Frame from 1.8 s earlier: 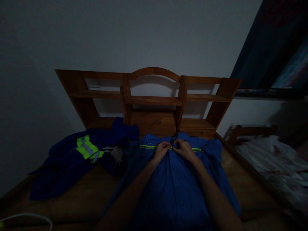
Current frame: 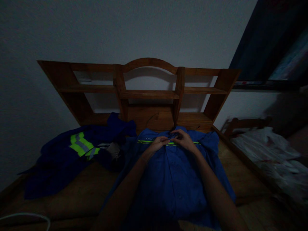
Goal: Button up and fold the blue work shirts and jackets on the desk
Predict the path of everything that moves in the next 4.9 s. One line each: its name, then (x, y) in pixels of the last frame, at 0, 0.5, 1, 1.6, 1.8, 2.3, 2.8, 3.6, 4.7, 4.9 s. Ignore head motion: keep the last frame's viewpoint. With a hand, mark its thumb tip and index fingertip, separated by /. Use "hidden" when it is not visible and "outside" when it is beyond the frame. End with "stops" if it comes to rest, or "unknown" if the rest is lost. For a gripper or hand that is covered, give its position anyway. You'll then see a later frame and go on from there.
right hand: (172, 140)/(172, 134) (172, 139)/(174, 140) (172, 140)/(172, 141) (172, 140)/(172, 142) (172, 142)/(172, 143) (173, 141)/(173, 142) (173, 140)/(173, 141) (174, 140)/(172, 142) (175, 139)/(171, 133) (173, 143)/(169, 138)

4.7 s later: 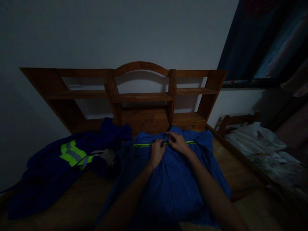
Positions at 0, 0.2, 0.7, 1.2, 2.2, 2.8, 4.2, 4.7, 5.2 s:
blue work shirt with thin neon stripe: (168, 176) (169, 175) (168, 176) (169, 176) (169, 176) (169, 172) (164, 171) stops
left hand: (165, 142)/(166, 139) (165, 142)/(165, 140) (164, 143)/(165, 141) (163, 142)/(166, 141) (166, 142)/(166, 139) (165, 147)/(162, 145) (157, 142)/(156, 135) (157, 141)/(158, 137) (158, 141)/(159, 139)
right hand: (170, 140)/(166, 134) (168, 144)/(165, 139) (168, 144)/(166, 140) (168, 143)/(167, 140) (170, 140)/(169, 137) (177, 121)/(178, 118) (167, 134)/(168, 126) (167, 133)/(168, 127) (167, 134)/(166, 128)

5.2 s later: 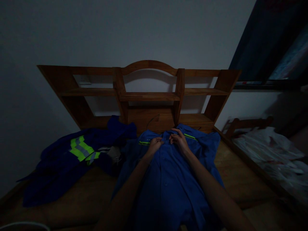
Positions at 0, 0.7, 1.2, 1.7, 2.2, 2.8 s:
right hand: (173, 135)/(172, 129) (168, 140)/(168, 140) stops

